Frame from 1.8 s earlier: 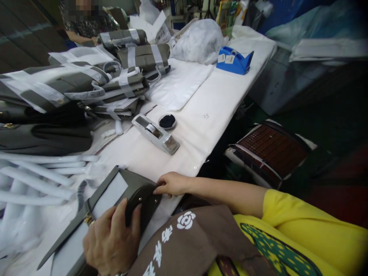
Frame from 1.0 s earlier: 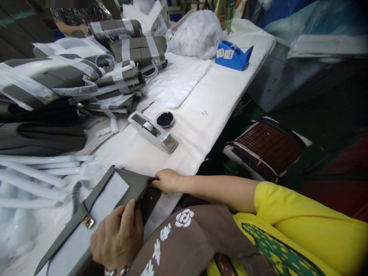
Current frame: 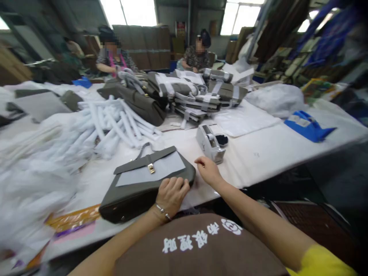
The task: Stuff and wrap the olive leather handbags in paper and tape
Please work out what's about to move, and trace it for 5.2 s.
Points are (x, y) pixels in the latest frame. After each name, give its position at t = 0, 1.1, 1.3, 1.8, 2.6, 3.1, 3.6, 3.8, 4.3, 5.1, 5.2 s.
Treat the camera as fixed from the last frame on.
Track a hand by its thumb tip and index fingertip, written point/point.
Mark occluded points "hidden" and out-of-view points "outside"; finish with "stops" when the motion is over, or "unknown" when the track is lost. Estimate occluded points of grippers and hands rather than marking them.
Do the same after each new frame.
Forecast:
left hand: (184, 188)/(188, 182) (108, 216)/(105, 218) (109, 215)/(109, 212) (121, 188)/(115, 172) (135, 193)/(132, 179) (134, 197)/(129, 183) (141, 200)/(136, 179) (140, 198)/(135, 179) (137, 202)/(133, 183) (134, 194)/(132, 177) (118, 160)/(121, 162)
right hand: (198, 166)/(193, 164) (170, 193)/(152, 195) (171, 196)/(153, 200) (174, 196)/(154, 201) (171, 180)/(166, 168) (171, 177)/(166, 167) (172, 173)/(168, 164) (170, 175)/(168, 164) (169, 180)/(165, 168) (160, 197)/(145, 190) (159, 195)/(146, 189)

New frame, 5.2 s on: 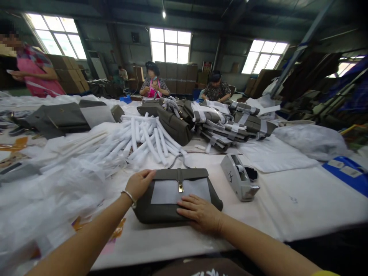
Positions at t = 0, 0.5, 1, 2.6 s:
right hand: (190, 224)/(178, 213) (191, 221)/(179, 206) (190, 220)/(181, 206) (187, 223)/(180, 209)

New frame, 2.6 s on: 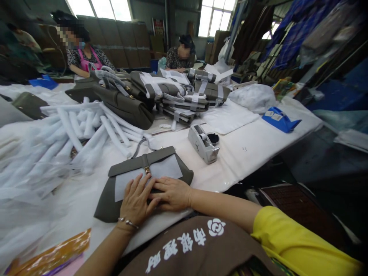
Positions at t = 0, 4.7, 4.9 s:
olive leather handbag with gold clasp: (145, 181) (151, 177) (151, 184)
right hand: (159, 207)/(149, 197) (163, 198)/(152, 191) (160, 202)/(150, 195)

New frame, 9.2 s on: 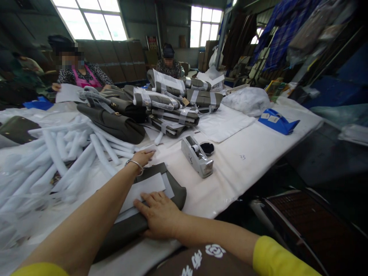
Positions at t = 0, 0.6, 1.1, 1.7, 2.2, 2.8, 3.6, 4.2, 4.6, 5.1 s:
olive leather handbag with gold clasp: (143, 205) (130, 209) (127, 216) (129, 211) (131, 210) (129, 212) (121, 215) (123, 211) stops
flat white rectangular pad: (138, 193) (128, 199) (128, 204) (130, 197) (132, 197) (130, 197) (127, 199) stops
translucent white wrapping strip: hidden (156, 176) (149, 174) (151, 174) (151, 180) (149, 182) (157, 195) (154, 191) (155, 190) (157, 189)
left hand: (155, 152)/(155, 152) (152, 192)/(151, 170) (126, 194)/(146, 177) (149, 187)/(153, 185) (151, 189)/(154, 184) (151, 188)/(154, 184) (148, 187)/(152, 182) (145, 186)/(149, 181) (147, 187)/(151, 183) (150, 190)/(153, 188)
right hand: (141, 236)/(135, 202) (140, 236)/(140, 208) (140, 238)/(134, 204) (144, 232)/(140, 210) (199, 239)/(187, 225) (165, 257)/(156, 260) (159, 191)/(154, 191) (154, 182)/(155, 182) (156, 178)/(156, 179) (156, 176)/(156, 178)

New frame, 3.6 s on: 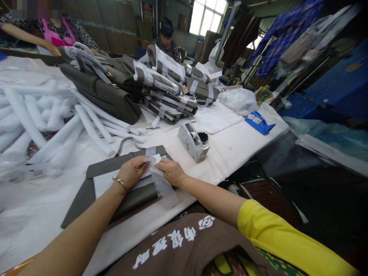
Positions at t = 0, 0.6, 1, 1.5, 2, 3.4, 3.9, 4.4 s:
left hand: (149, 163)/(152, 160) (147, 163)/(150, 159) (149, 164)/(151, 161) (152, 167)/(154, 166) (143, 158)/(144, 155) (145, 159)/(147, 158) (147, 159)/(148, 158) (148, 160)/(149, 161)
right hand: (160, 169)/(154, 169) (153, 161)/(154, 161) (155, 158)/(155, 159) (155, 156)/(155, 158) (153, 156)/(153, 157) (159, 164)/(156, 157) (161, 164)/(158, 163) (167, 167)/(162, 171)

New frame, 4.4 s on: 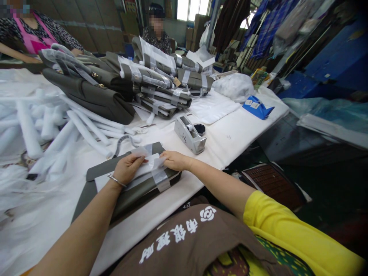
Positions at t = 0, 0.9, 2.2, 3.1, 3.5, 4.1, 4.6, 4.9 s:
left hand: (145, 158)/(146, 158) (145, 159)/(148, 159) (150, 163)/(152, 162) (153, 166)/(152, 167) (148, 162)/(148, 162) (155, 169)/(155, 168) (155, 171)/(156, 170) (157, 173)/(157, 174)
right hand: (165, 162)/(160, 168) (158, 170)/(157, 165) (154, 161)/(155, 161) (153, 161)/(153, 160) (154, 160)/(155, 160) (152, 159)/(153, 160) (156, 157)/(155, 159) (157, 157)/(155, 159)

